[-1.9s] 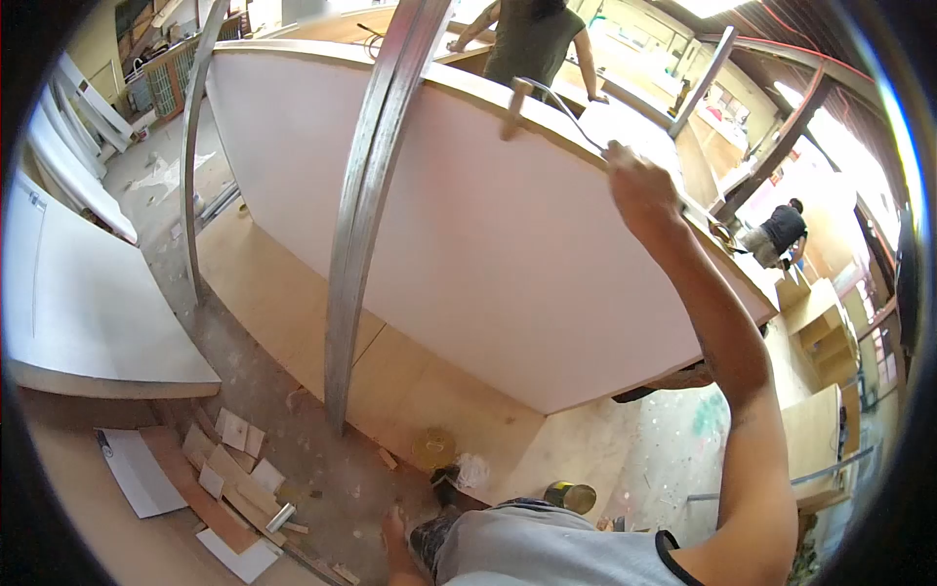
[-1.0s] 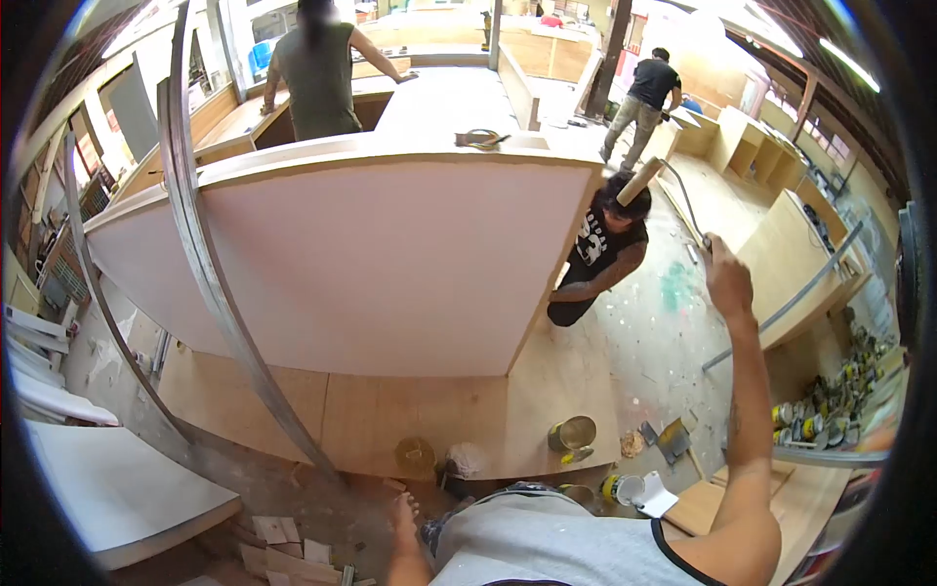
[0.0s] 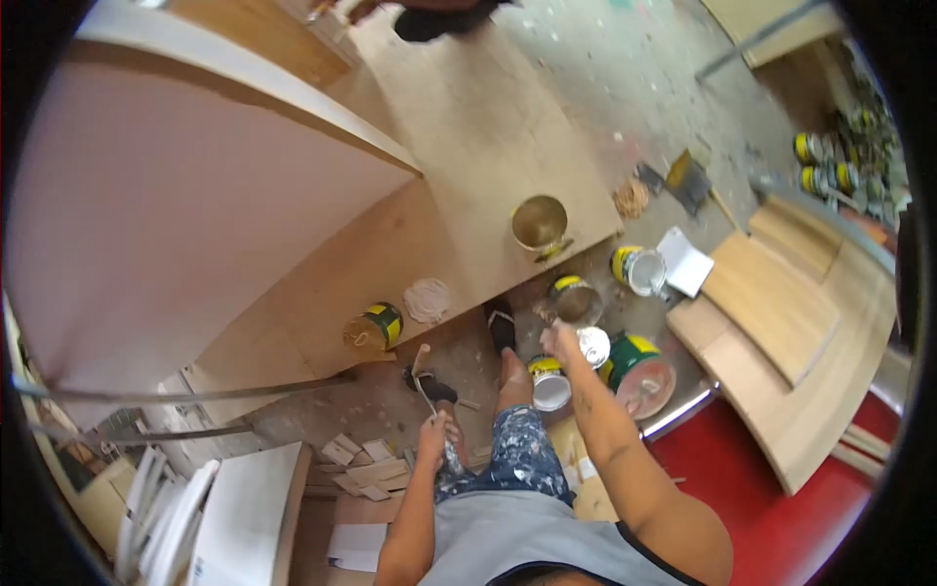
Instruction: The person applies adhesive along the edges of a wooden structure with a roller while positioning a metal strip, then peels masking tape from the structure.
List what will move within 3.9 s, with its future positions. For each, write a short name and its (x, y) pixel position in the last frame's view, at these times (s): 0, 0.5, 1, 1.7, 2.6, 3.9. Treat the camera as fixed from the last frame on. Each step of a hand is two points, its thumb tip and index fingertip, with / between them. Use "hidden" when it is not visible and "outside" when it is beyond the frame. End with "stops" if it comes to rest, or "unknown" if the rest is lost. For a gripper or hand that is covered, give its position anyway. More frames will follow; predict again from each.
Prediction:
small paint roller: (423, 388) (433, 418) (404, 436) (340, 453) (364, 413) (280, 353)
open yellow-labelled adhesive can: (540, 224) (534, 225) (380, 284) (304, 320) stops
long metal channel strips: (183, 396) (183, 396) (183, 396) (183, 396) (183, 396) (197, 525)
left hand: (443, 409)/(451, 416) (448, 436)/(456, 440) (413, 446)/(424, 447) (346, 461)/(355, 463) (97, 432)/(92, 428) (151, 539)/(151, 536)
right hand: (555, 313)/(545, 320) (541, 244)/(538, 240) (399, 302)/(399, 301) (311, 340)/(313, 342) (379, 434)/(383, 443) (294, 379)/(295, 365)

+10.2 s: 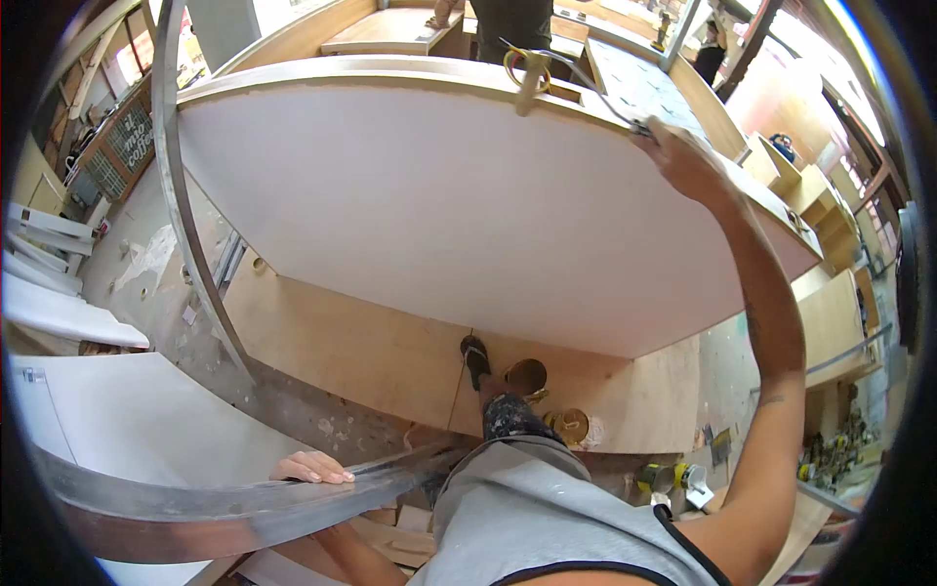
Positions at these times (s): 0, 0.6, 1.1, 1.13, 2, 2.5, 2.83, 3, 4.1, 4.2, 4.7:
small paint roller: (586, 82) (543, 66) (694, 132) (700, 136) (705, 139) (473, 52) (494, 56) (544, 68) (416, 47) (370, 47) (384, 49)
long metal channel strips: (271, 513) (272, 502) (280, 486) (280, 485) (290, 477) (276, 499) (273, 504) (268, 505) (255, 507) stops
left hand: (293, 491)/(314, 475) (319, 484)/(321, 464) (331, 475)/(334, 453) (332, 475)/(334, 452) (340, 472)/(341, 448) (312, 474)/(331, 456) (307, 474)/(334, 459) (306, 472)/(335, 460) (298, 470)/(334, 454) stops
right hand: (641, 134)/(654, 134) (597, 110)/(613, 113) (730, 183)/(736, 183) (734, 185)/(739, 186) (739, 191)/(746, 191) (526, 83)/(545, 83) (557, 94)/(568, 93) (600, 109)/(611, 110) (478, 76)/(488, 71) (431, 69)/(438, 62) (441, 74)/(442, 68)

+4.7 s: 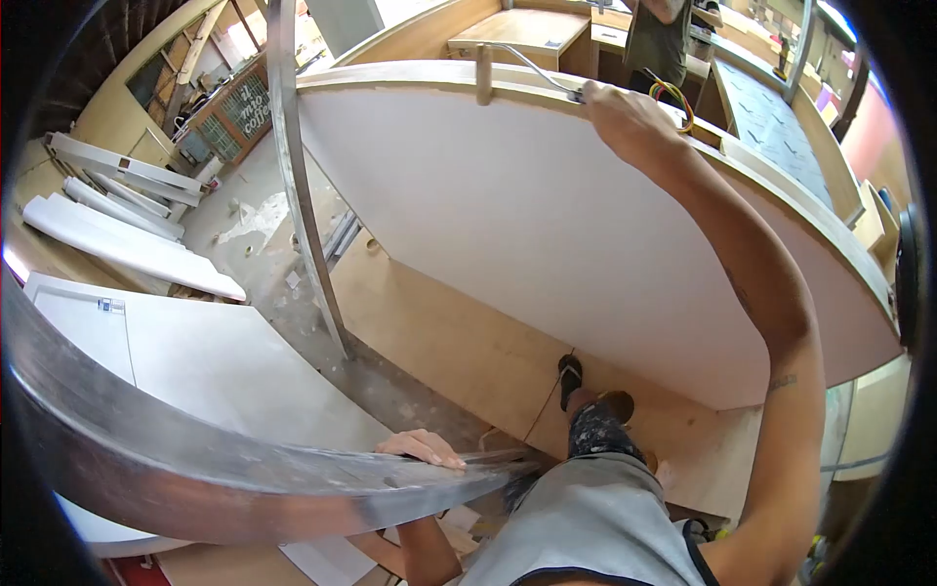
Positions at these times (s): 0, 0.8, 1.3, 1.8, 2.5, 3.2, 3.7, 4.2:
small paint roller: (533, 67) (560, 78) (536, 62) (455, 62) (508, 69) (724, 136) (498, 58) (446, 55)
long metal channel strips: (337, 492) (329, 476) (326, 464) (327, 479) (330, 455) (369, 430) (365, 446) (368, 437)
left hand: (395, 465)/(435, 456) (401, 463)/(440, 457) (409, 479)/(434, 459) (406, 480)/(429, 459) (421, 475)/(439, 453) (461, 478)/(472, 445) (460, 486)/(470, 440) (466, 486)/(475, 431)
right hand: (591, 102)/(591, 96) (629, 120)/(631, 114) (601, 105)/(609, 102) (509, 86)/(509, 78) (571, 99)/(570, 92) (767, 203)/(775, 200) (555, 89)/(556, 81) (498, 93)/(493, 74)

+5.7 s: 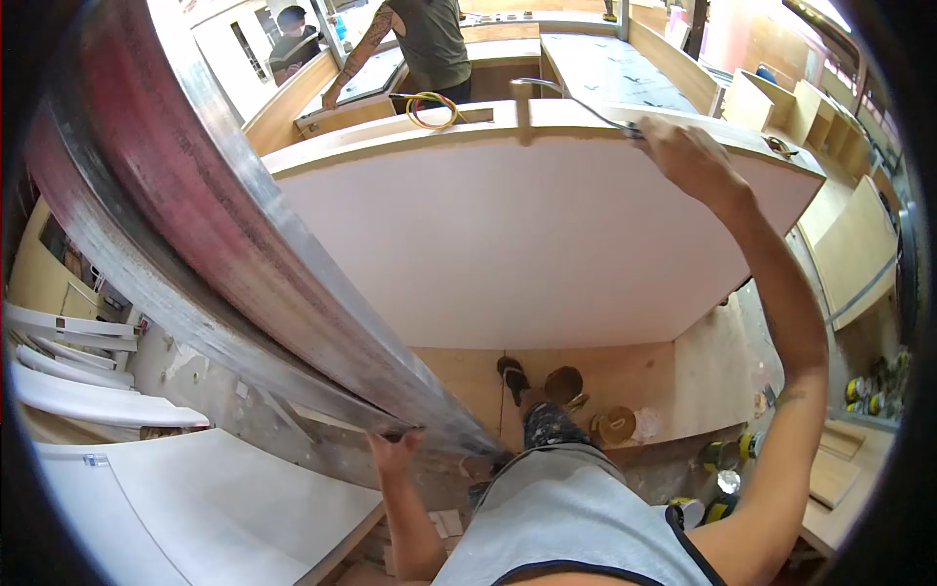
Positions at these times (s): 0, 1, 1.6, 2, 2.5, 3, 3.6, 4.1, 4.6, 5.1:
small paint roller: (578, 103) (738, 401) (739, 410) (739, 413) (737, 418) (726, 415) (621, 471) (607, 484) (643, 499) hidden
open yellow-labelled adhesive can: (564, 385) (564, 385) (564, 385) (564, 385) (564, 385) (564, 385) (564, 385) (561, 386) (591, 433) (478, 475)
long metal channel strips: (344, 359) (490, 291) (503, 246) (496, 237) (500, 234) (504, 238) (518, 410) stops
left hand: (415, 420)/(383, 398) (487, 314)/(482, 310) (513, 239)/(508, 240) (512, 228)/(503, 231) (516, 226)/(505, 227) (507, 231)/(499, 215) (574, 444)/(570, 447) (556, 398)/(557, 404) (572, 437)/(562, 439) (462, 481)/(459, 492)
right hand: (640, 139)/(653, 132) (724, 436)/(714, 442) (720, 449)/(713, 451) (722, 451)/(714, 458) (720, 457)/(713, 462) (711, 453)/(705, 459) (614, 486)/(609, 493) (591, 505)/(591, 512) (624, 496)/(617, 499) (536, 476)/(534, 479)

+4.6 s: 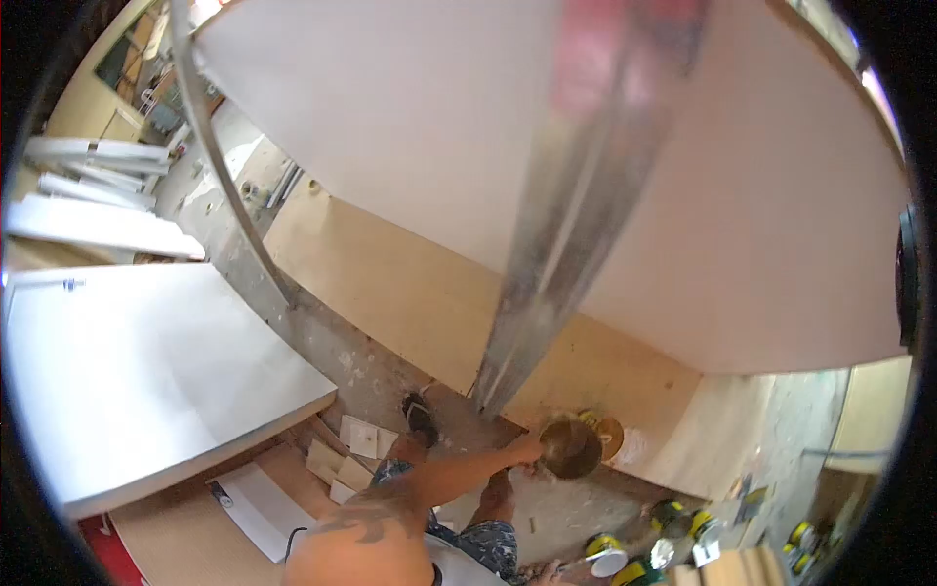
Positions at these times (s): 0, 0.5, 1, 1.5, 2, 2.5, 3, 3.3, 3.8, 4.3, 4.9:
small paint roller: (574, 563) hidden hidden hidden (365, 272) stops
open yellow-labelled adhesive can: (570, 447) (415, 435) (342, 316) (372, 276) stops
left hand: (546, 440)/(534, 432) (395, 432)/(389, 439) (336, 328)/(339, 337) (358, 284)/(357, 289) (335, 299)/(337, 300) (280, 355)/(285, 346) (285, 347)/(287, 345) (286, 345)/(288, 345) (288, 349)/(289, 349) stops
right hand: (557, 547)/(549, 544) (473, 482)/(471, 481) (388, 439)/(389, 438) (358, 429)/(357, 431) (344, 288)/(356, 291) (361, 280)/(366, 285) (361, 277)/(365, 282) (360, 282)/(368, 286) (359, 285)/(369, 286) (351, 283)/(361, 285) (353, 284)/(360, 287)

